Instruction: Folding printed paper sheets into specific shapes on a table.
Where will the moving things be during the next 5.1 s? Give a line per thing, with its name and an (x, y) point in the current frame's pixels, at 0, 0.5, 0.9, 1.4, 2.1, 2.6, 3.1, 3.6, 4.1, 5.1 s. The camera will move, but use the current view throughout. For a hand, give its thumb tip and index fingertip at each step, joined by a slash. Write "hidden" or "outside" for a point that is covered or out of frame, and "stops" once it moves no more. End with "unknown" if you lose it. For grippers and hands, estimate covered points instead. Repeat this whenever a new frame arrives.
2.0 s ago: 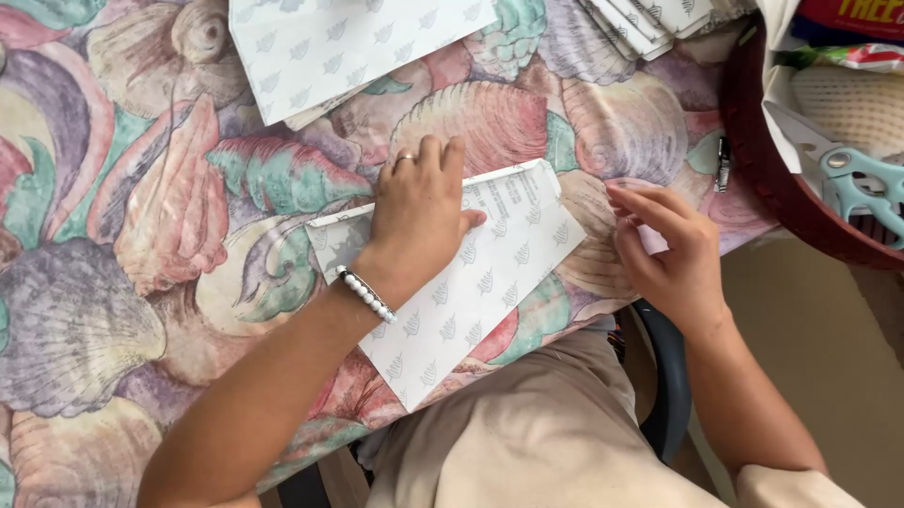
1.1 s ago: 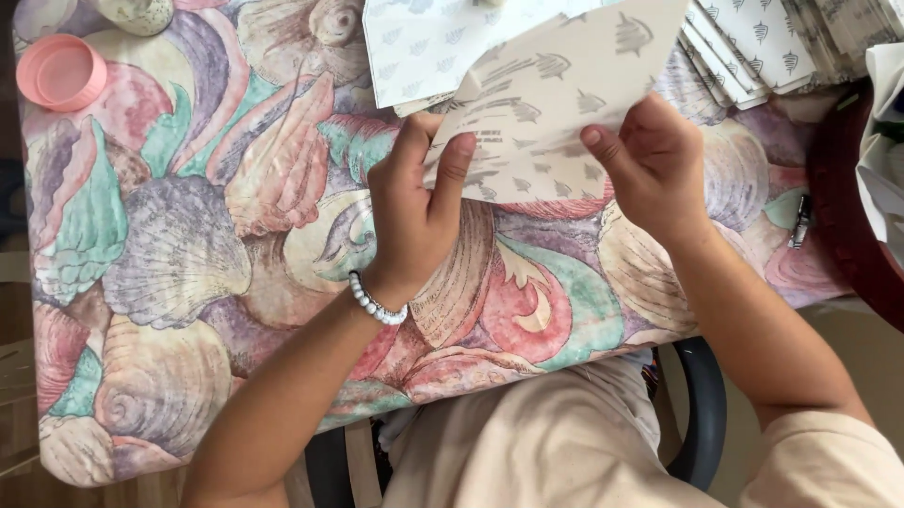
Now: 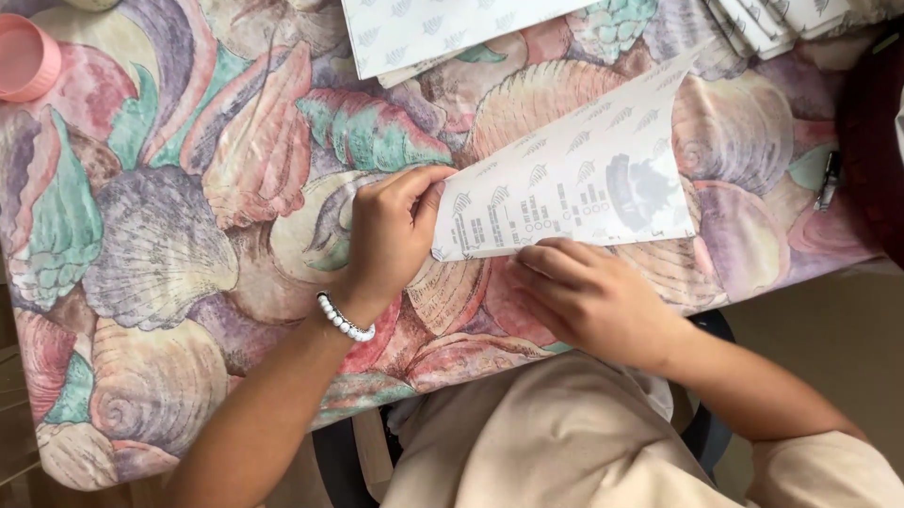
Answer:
white leaf-printed paper sheet: (572, 183) (599, 200) (601, 200) (582, 198) (590, 198) (587, 201) (583, 204) (581, 209) (583, 194) (580, 201)
left hand: (439, 179)/(456, 173) (461, 257)/(478, 240) (466, 260)/(474, 250) (460, 256)/(468, 251) (458, 253)/(473, 244) (465, 257)/(477, 254) (444, 253)/(472, 248) (476, 265)/(487, 261) (458, 273)/(488, 245) (473, 269)/(505, 263)
right hand: (518, 296)/(508, 274) (509, 321)/(509, 272) (519, 293)/(515, 274) (537, 251)/(518, 242) (534, 252)/(520, 244) (538, 252)/(526, 247) (600, 250)/(583, 241) (628, 249)/(619, 238) (517, 247)/(502, 206) (611, 251)/(591, 247)

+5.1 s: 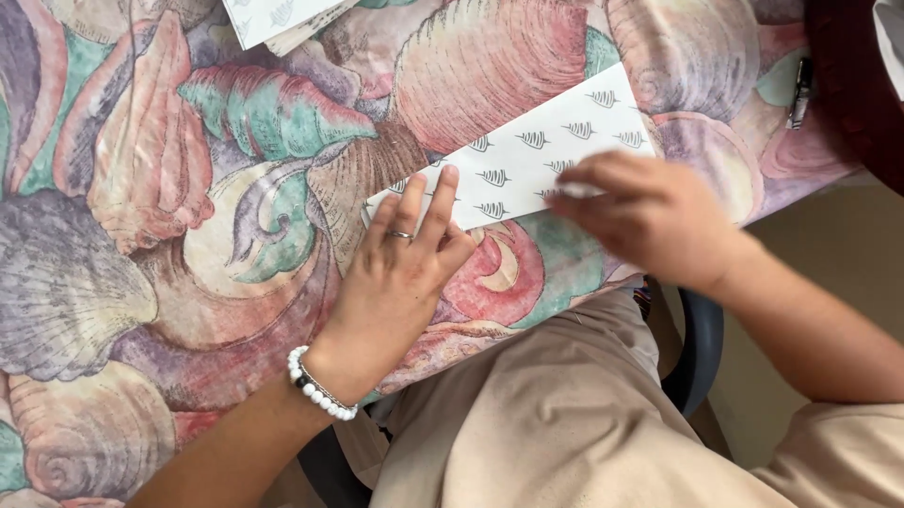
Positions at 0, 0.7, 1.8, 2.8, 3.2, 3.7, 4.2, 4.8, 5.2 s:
white leaf-printed paper sheet: (523, 158) (529, 159) (528, 156) (554, 155) (548, 160) outside outside outside outside
white leaf-printed paper sheet: (294, 38) (294, 38) (294, 38) (294, 38) (294, 38) (294, 38) (294, 38) (294, 38) outside
left hand: (417, 253)/(450, 241) (413, 241)/(441, 230) (399, 256)/(479, 214) (423, 232)/(452, 182) (515, 167)/(496, 155) outside/(489, 8) outside (304, 36)/outside (321, 29)/outside
right hand: (565, 209)/(542, 208) (597, 216)/(591, 197) (580, 205)/(580, 191) (624, 98)/(629, 59) (669, 152)/(700, 87) outside outside outside outside

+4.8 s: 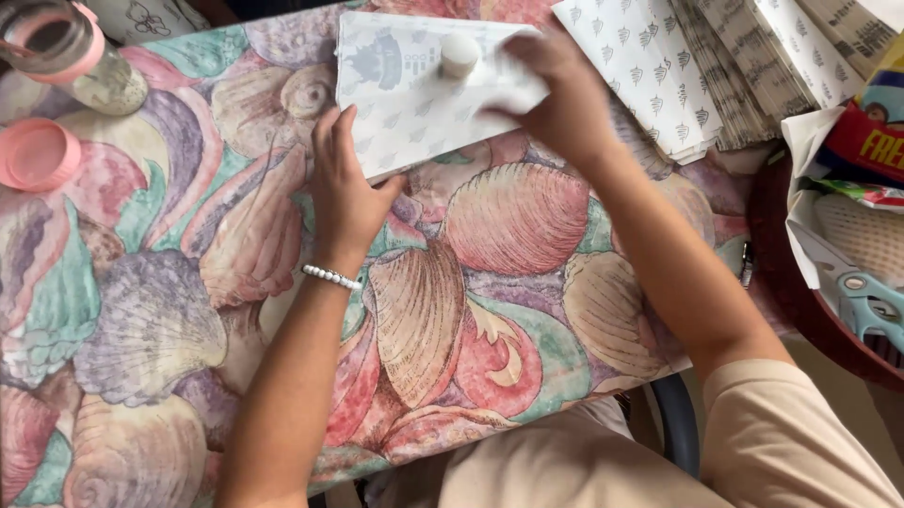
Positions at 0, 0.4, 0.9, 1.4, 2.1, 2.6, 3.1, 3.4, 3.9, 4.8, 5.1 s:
white leaf-printed paper sheet: (384, 176) (393, 139) (413, 143) (414, 93) (389, 109) (372, 147) (339, 149) (357, 177) (401, 172) (395, 196) (389, 195)
left hand: (397, 168)/(353, 105) (415, 171)/(372, 110) (390, 156)/(402, 162) (410, 162)/(388, 116) (400, 137)/(322, 73) (291, 81)/(330, 82) (259, 138)/(256, 115) (275, 199)/(235, 144) (318, 230)/(301, 191) (288, 229)/(287, 222) (279, 228)/(279, 236)
right hand: (490, 113)/(504, 58) (425, 148)/(422, 123) (423, 135)/(419, 115) (427, 116)/(434, 106) (419, 125)/(422, 123) (396, 165)/(399, 72) (449, 76)/(445, 57) (475, 159)/(485, 77) (504, 188)/(526, 152) (500, 200)/(510, 148) (490, 202)/(495, 156)

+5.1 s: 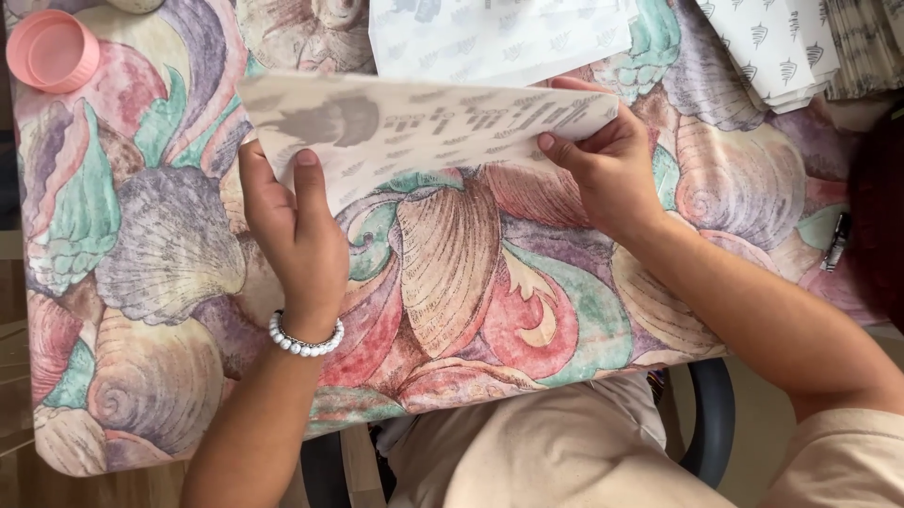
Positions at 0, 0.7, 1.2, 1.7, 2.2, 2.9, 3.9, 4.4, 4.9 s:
white leaf-printed paper sheet: (424, 130) (421, 128) (423, 118) (403, 129) (400, 129) (488, 281) (479, 282) stops
left hand: (298, 155)/(298, 164) (297, 149)/(301, 133) (305, 156)/(303, 144) (302, 165)/(307, 158) (301, 165)/(308, 167) (384, 208)/(386, 192) (379, 210)/(381, 210) (383, 211)/(390, 214) (388, 218)/(390, 218)
right hand: (539, 146)/(551, 91) (529, 143)/(548, 106) (552, 122)/(592, 38) (448, 60)/(447, 49) (449, 49)/(449, 44) (464, 187)/(466, 185) (472, 193)/(472, 197) (471, 205)/(477, 210) (457, 208)/(463, 210)

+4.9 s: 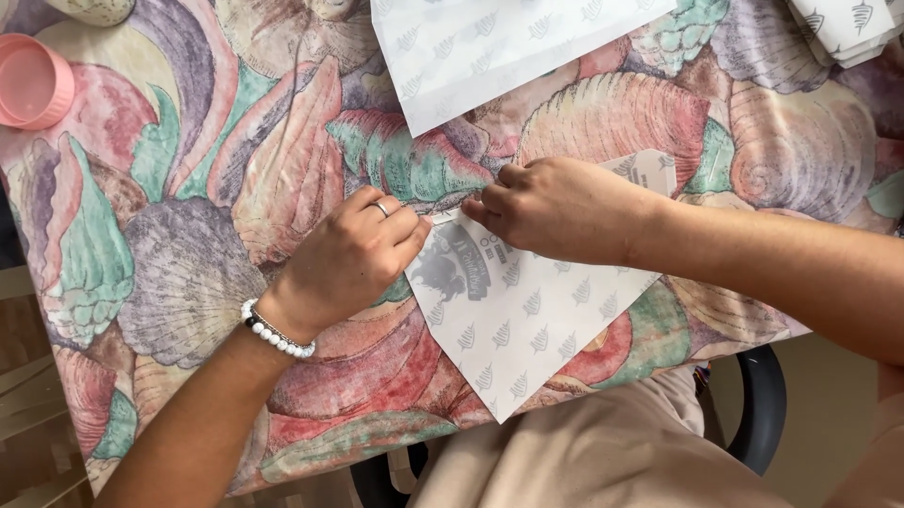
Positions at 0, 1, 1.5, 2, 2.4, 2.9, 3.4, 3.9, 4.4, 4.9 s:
white leaf-printed paper sheet: (530, 296) (533, 290) (540, 273) (544, 274) (543, 279) (546, 282) (545, 284) (545, 288) (549, 283) (556, 283)
left hand: (420, 231)/(421, 230) (432, 263)/(449, 210) (429, 267)/(449, 210) (436, 268)/(461, 209) (440, 266)/(458, 210) (435, 267)/(473, 208) (435, 264)/(481, 203) (443, 258)/(490, 202) (471, 250)/(513, 197) (482, 244)/(526, 194)
right hand: (495, 213)/(501, 214) (517, 218)/(499, 209) (608, 157)/(564, 160) (651, 161)/(591, 161) (649, 169)/(563, 176) (653, 168)/(540, 177) (638, 170)/(543, 178) (634, 165)/(527, 182) (634, 176)/(561, 174) (630, 173)/(626, 177)

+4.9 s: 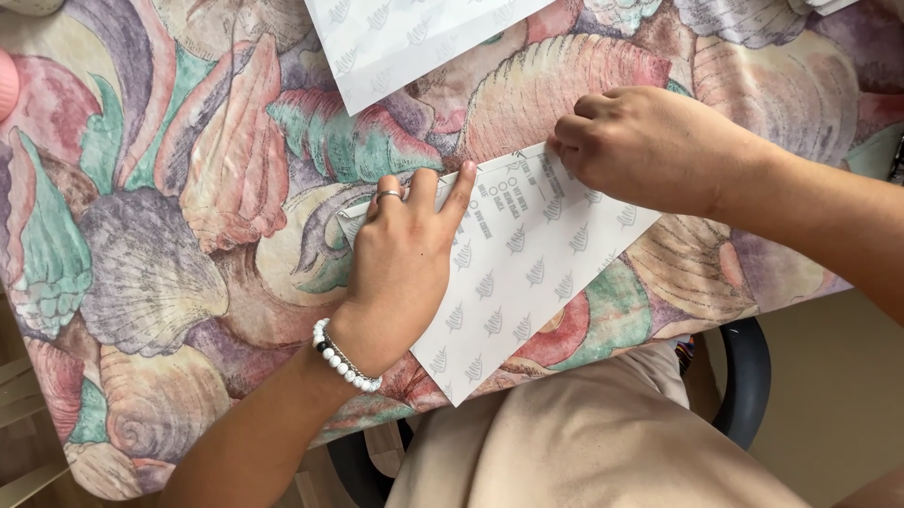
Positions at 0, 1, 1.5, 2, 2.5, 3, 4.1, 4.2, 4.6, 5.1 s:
white leaf-printed paper sheet: (506, 261) (488, 264) (504, 259) (485, 272) (502, 253) (498, 261) (498, 267) (506, 253) (524, 235) (476, 104)
left hand: (426, 223)/(469, 169) (395, 242)/(445, 177) (415, 237)/(455, 177) (395, 235)/(422, 178) (403, 238)/(434, 178) (407, 237)/(431, 181) (503, 187)/(478, 135) (504, 187)/(481, 137) (512, 175)/(500, 157) (378, 182)/(372, 174)
right hand: (581, 143)/(577, 147) (527, 191)/(477, 156) (611, 125)/(568, 107) (504, 198)/(449, 159) (665, 136)/(628, 120) (559, 180)/(546, 172) (731, 157)/(684, 101) (734, 174)/(692, 116) (684, 149)/(728, 56) (522, 156)/(541, 151)

